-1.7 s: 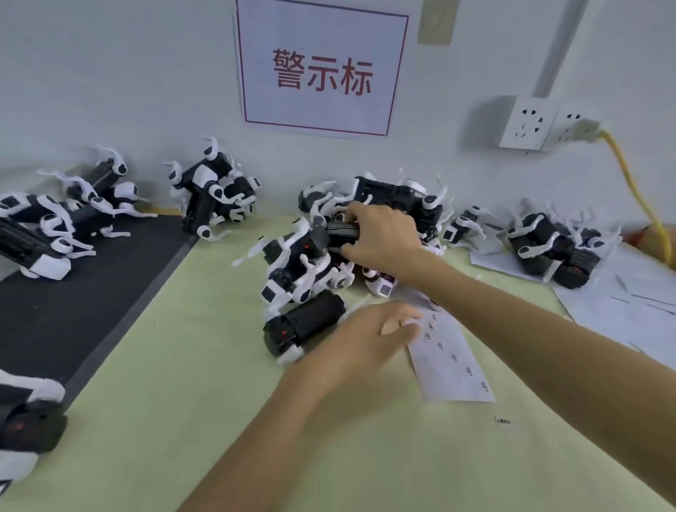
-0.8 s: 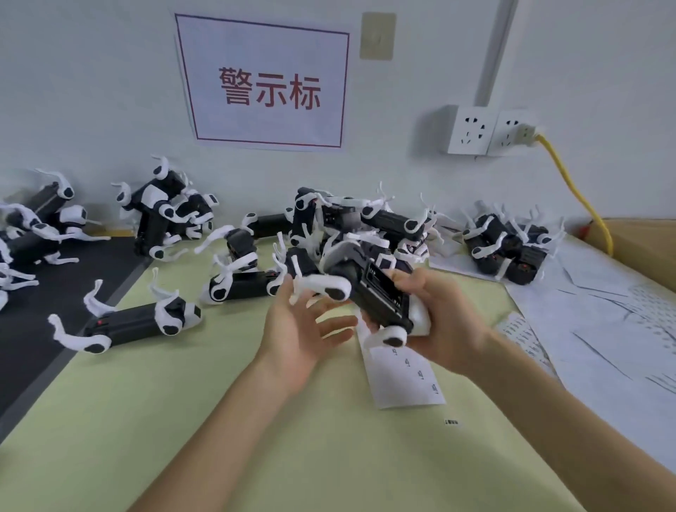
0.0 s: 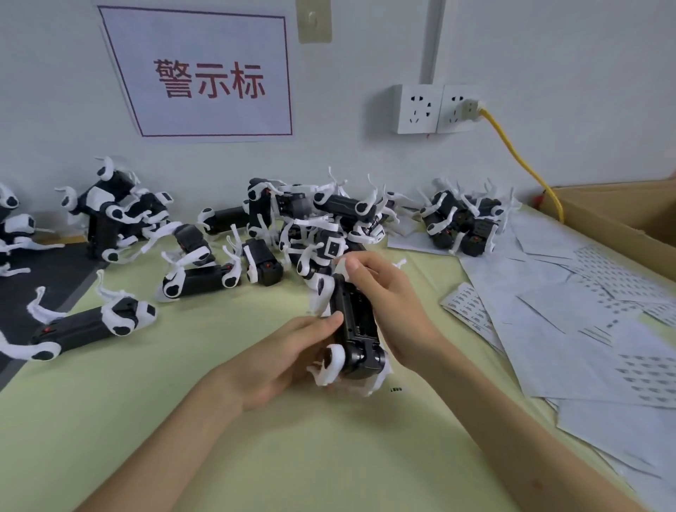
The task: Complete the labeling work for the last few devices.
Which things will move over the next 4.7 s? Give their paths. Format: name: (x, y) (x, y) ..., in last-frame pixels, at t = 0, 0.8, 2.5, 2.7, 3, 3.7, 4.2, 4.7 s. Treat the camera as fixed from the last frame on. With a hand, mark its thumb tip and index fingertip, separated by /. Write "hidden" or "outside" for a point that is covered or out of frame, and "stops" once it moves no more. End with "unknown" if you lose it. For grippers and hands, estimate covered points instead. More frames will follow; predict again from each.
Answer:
black and white robot dog toy: (354, 322) (316, 296) hidden (290, 293) (299, 297) (292, 292) (277, 281) (282, 287)
white sticker sheet: (364, 375) (364, 375) (344, 295) (343, 298) (346, 303) (347, 308) (350, 379) (350, 379)
left hand: (349, 308)/(349, 365) (311, 288)/(327, 334) unknown
right hand: (341, 260)/(335, 266) (332, 280)/(329, 256) (341, 280)/(342, 264) (340, 279)/(342, 271) (343, 280)/(342, 279) (381, 261)/(371, 252) (350, 286)/(347, 243) (338, 280)/(347, 271)

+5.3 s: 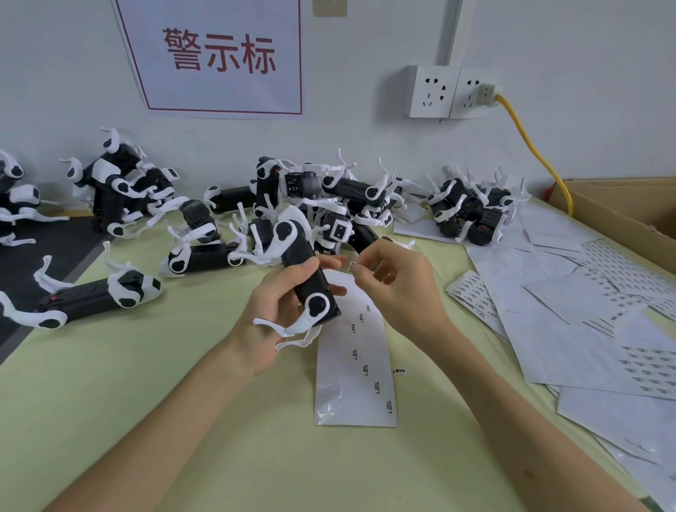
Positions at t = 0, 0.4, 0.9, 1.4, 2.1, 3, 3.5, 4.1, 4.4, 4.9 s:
black and white robot dog toy: (304, 269) (288, 251) (321, 224) (332, 270) (323, 274) (326, 283) (325, 283) (327, 283) (331, 287) (329, 282)
left hand: (310, 261)/(337, 268) (289, 228)/(314, 246) (348, 277)/(356, 262) (312, 255)/(355, 272) (326, 267)/(347, 262) (334, 278)/(346, 258) (334, 283)/(344, 259) (335, 278)/(349, 260) (333, 277)/(358, 255) (332, 271)/(355, 256)
right hand: (354, 271)/(358, 275) (327, 281)/(326, 250) (373, 239)/(368, 224) (375, 238)/(358, 229) (352, 264)/(352, 268) (346, 261)/(350, 271) (347, 261)/(351, 272) (343, 261)/(351, 287) (342, 259)/(346, 290) (353, 265)/(349, 285)

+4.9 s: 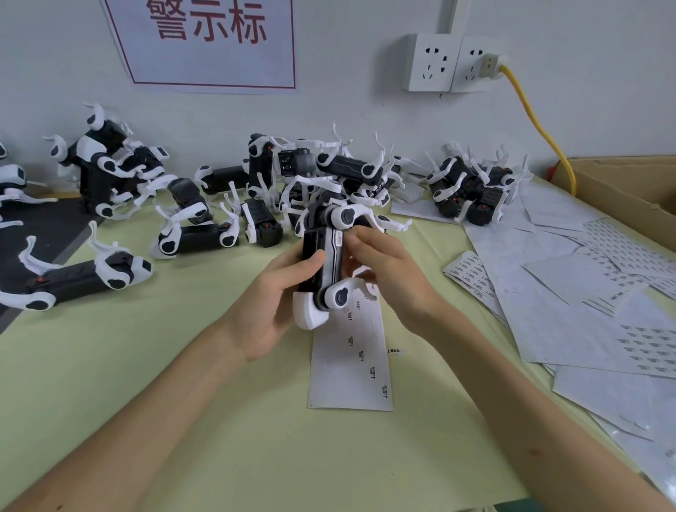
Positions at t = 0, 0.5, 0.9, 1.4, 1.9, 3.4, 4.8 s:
black and white robot dog toy: (322, 261) (289, 245) (315, 285) (314, 302) (317, 303) hidden hidden
white sticker sheet: (350, 342) (350, 342) (350, 342) (350, 342) (350, 342) (337, 274) (342, 281)
left hand: (324, 250)/(348, 234) (288, 231)/(311, 236) (327, 259)/(344, 287) (348, 277)/(340, 314) (339, 290)/(337, 319) (300, 249)/(266, 209) (334, 269)/(338, 261)
right hand: (347, 244)/(343, 265) (354, 236)/(354, 212) (338, 243)/(322, 251) (332, 252)/(327, 279) (336, 259)/(334, 281) (400, 206)/(380, 210) (329, 266)/(335, 261)

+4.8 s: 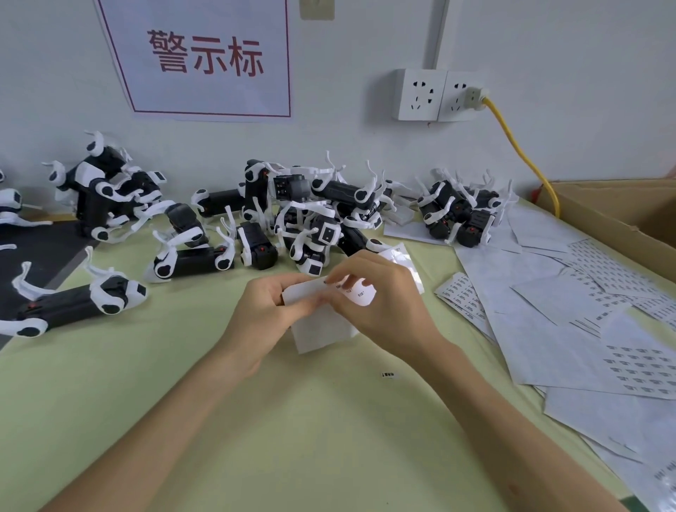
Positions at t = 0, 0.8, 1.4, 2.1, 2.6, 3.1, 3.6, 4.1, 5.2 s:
black and white robot dog toy: (354, 241) (354, 241) (354, 241) (354, 241) (354, 241) (354, 241) (363, 256) (344, 264) (318, 290)
white sticker sheet: (336, 306) (339, 316) (340, 327) (340, 327) (340, 327) (357, 323) (362, 330) stops
left hand: (329, 294)/(332, 286) (308, 307)/(324, 274) (317, 287)/(338, 274) (319, 292)/(342, 264) (315, 291)/(338, 267) (332, 323)/(353, 305) (334, 324)/(356, 326) (341, 296)/(311, 235) (315, 276)/(329, 267)
right hand: (323, 291)/(329, 285) (354, 270)/(349, 271) (344, 274)/(340, 256) (343, 269)/(345, 270) (342, 273)/(344, 273) (357, 274)/(396, 218) (380, 250)/(392, 234) (390, 231)/(397, 212) (345, 266)/(346, 272)

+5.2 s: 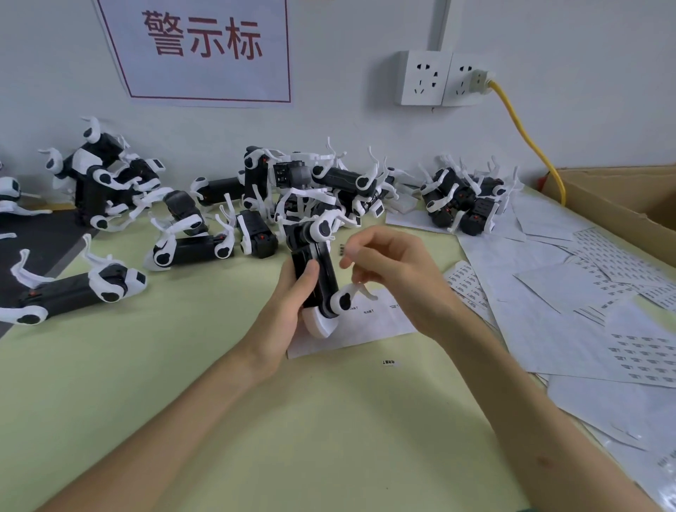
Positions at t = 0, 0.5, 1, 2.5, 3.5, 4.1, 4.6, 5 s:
black and white robot dog toy: (316, 274) (323, 282) (324, 285) (323, 287) (310, 296) stops
left hand: (315, 263)/(329, 255) (329, 278)/(332, 262) (335, 282)/(332, 267) (336, 282)/(329, 273) (318, 271)/(337, 260) (319, 274)/(343, 262) (311, 278)/(338, 274) (320, 263)/(340, 286)
right hand: (346, 252)/(346, 259) (341, 255)/(342, 264) (341, 257)/(343, 267) (339, 258)/(345, 272) (325, 266)/(337, 272) (326, 266)/(339, 277) (325, 274)/(343, 282) (325, 268)/(345, 286)

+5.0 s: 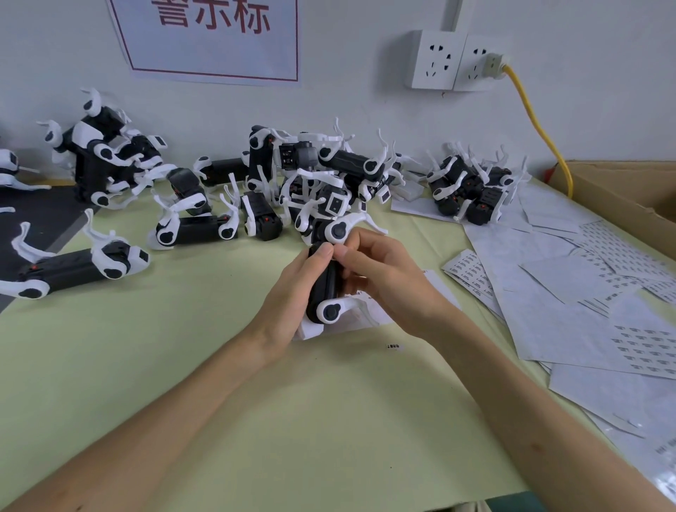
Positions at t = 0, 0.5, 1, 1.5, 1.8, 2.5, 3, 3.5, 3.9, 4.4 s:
black and white robot dog toy: (324, 274) (318, 277) (325, 278) (328, 278) (328, 279) (336, 269) (353, 235) (350, 238) (324, 213) (340, 226)
left hand: (328, 245)/(347, 269) (328, 249)/(342, 273) (332, 280)/(342, 271) (339, 277)/(342, 262) (340, 278)/(342, 260) (361, 280)/(354, 250) (360, 280)/(336, 228) (316, 271)/(326, 217) (291, 227)/(278, 193) (283, 221)/(299, 206)
right hand: (333, 250)/(353, 269) (331, 261)/(346, 273) (332, 257)/(349, 273) (341, 267)/(343, 276) (338, 265)/(345, 278) (352, 235)/(345, 214) (353, 235)/(370, 198) (376, 208)/(392, 215) (341, 243)/(363, 199) (349, 249)/(353, 227)

